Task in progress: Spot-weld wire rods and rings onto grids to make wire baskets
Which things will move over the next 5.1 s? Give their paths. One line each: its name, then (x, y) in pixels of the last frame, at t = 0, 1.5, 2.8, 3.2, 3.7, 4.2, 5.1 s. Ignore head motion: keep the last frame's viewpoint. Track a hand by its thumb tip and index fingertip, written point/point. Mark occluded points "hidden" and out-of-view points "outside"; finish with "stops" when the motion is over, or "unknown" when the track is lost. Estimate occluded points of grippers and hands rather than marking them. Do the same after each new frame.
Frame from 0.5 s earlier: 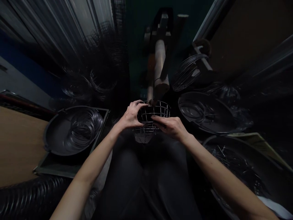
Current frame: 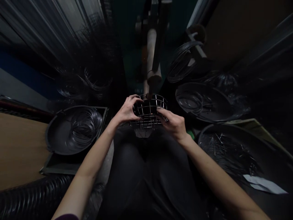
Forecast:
round wire grid basket: (149, 111) (146, 103) (148, 112) (148, 112) (149, 112) (146, 108) (150, 104)
left hand: (142, 119)/(142, 101) (133, 110)/(123, 94) (142, 119)/(143, 103) (142, 118)/(143, 103) (143, 115)/(143, 100) (142, 107)/(141, 93) (137, 113)/(126, 94)
right hand: (155, 113)/(153, 111) (181, 137)/(173, 139) (151, 117)/(147, 113) (152, 116)/(148, 113) (153, 114)/(149, 109) (156, 103)/(155, 103) unknown

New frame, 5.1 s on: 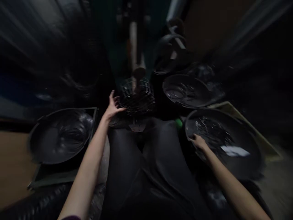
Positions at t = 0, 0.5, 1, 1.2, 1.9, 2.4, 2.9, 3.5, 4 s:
round wire grid basket: (136, 98) (134, 90) (133, 105) (136, 110) (137, 111) (135, 106) (135, 103) (133, 101) (132, 98)
short wire rods: hidden hidden (198, 123) (177, 119) (137, 114) (135, 109) (135, 105) (138, 100) hidden
left hand: (124, 108)/(111, 90) (125, 110)/(114, 88) (124, 116)/(108, 95) (132, 119)/(122, 99) (131, 120)/(132, 104) (130, 115)/(130, 100) (130, 111)/(129, 96) (129, 105)/(126, 89) (128, 97)/(123, 79)

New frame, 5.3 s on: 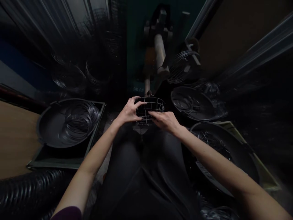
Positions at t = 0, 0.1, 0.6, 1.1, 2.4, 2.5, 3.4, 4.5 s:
round wire grid basket: (149, 111) (150, 110) (151, 107) (150, 106) (149, 98) (147, 94) (149, 100) (151, 110)
left hand: (141, 117)/(146, 104) (142, 116)/(146, 103) (142, 112)/(147, 98) (144, 108)/(146, 94) (140, 108)/(131, 89) (140, 107)/(133, 86) (139, 107)/(127, 87) (146, 116)/(147, 103)
right hand: (151, 118)/(148, 112) (153, 117)/(149, 112) (153, 110)/(150, 107) (157, 105)/(156, 103) (190, 150)/(191, 154) (196, 149)/(198, 151) unknown

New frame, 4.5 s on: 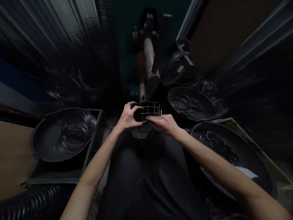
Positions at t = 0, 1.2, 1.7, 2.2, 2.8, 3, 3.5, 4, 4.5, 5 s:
round wire grid basket: (147, 116) (145, 109) (144, 104) (139, 106) (143, 115) (145, 114) (145, 112) (146, 112) (145, 112) (147, 113)
short wire rods: (146, 119) (149, 108) hidden hidden hidden hidden hidden hidden hidden hidden
left hand: (142, 122)/(142, 108) (143, 111)/(141, 97) (141, 104)/(138, 88) (130, 114)/(122, 96) (139, 122)/(139, 107) (141, 120)/(141, 105) (142, 117)/(143, 102) (141, 119)/(138, 106) (139, 120)/(137, 110) (141, 120)/(140, 107)
right hand: (150, 120)/(146, 118) (152, 108)/(152, 107) (156, 98)/(156, 98) (161, 133)/(158, 130) (147, 121)/(143, 115) (149, 118)/(145, 114) (150, 115)/(147, 112) (150, 117)/(146, 116) (150, 119)/(148, 120) (151, 118)/(147, 116)

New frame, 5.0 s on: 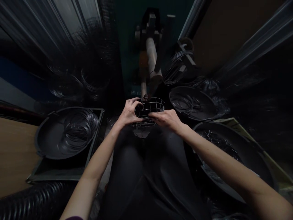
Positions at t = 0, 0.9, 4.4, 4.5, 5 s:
round wire grid basket: (148, 112) (147, 108) (146, 149) stops
left hand: (142, 119)/(142, 106) (143, 111)/(140, 99) (95, 170)/(95, 166) (106, 152)/(106, 146) (136, 138)/(134, 131)
right hand: (152, 117)/(149, 115) (155, 107)/(154, 107) unknown

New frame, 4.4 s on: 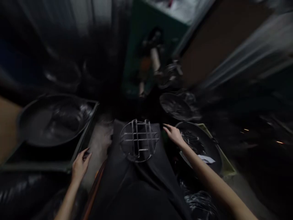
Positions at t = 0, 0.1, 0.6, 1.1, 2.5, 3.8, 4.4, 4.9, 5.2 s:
round wire grid basket: (140, 141) (140, 141) (140, 141) (140, 141) (145, 137) (148, 133) stops
metal wire ring: hidden hidden (174, 75) (186, 90) (148, 136) hidden hidden hidden hidden
left hand: (95, 152)/(93, 150) (109, 135)/(108, 131) (140, 123)/(137, 119) (141, 111)/(137, 106) (142, 129)/(135, 118) (87, 125)/(83, 123) unknown

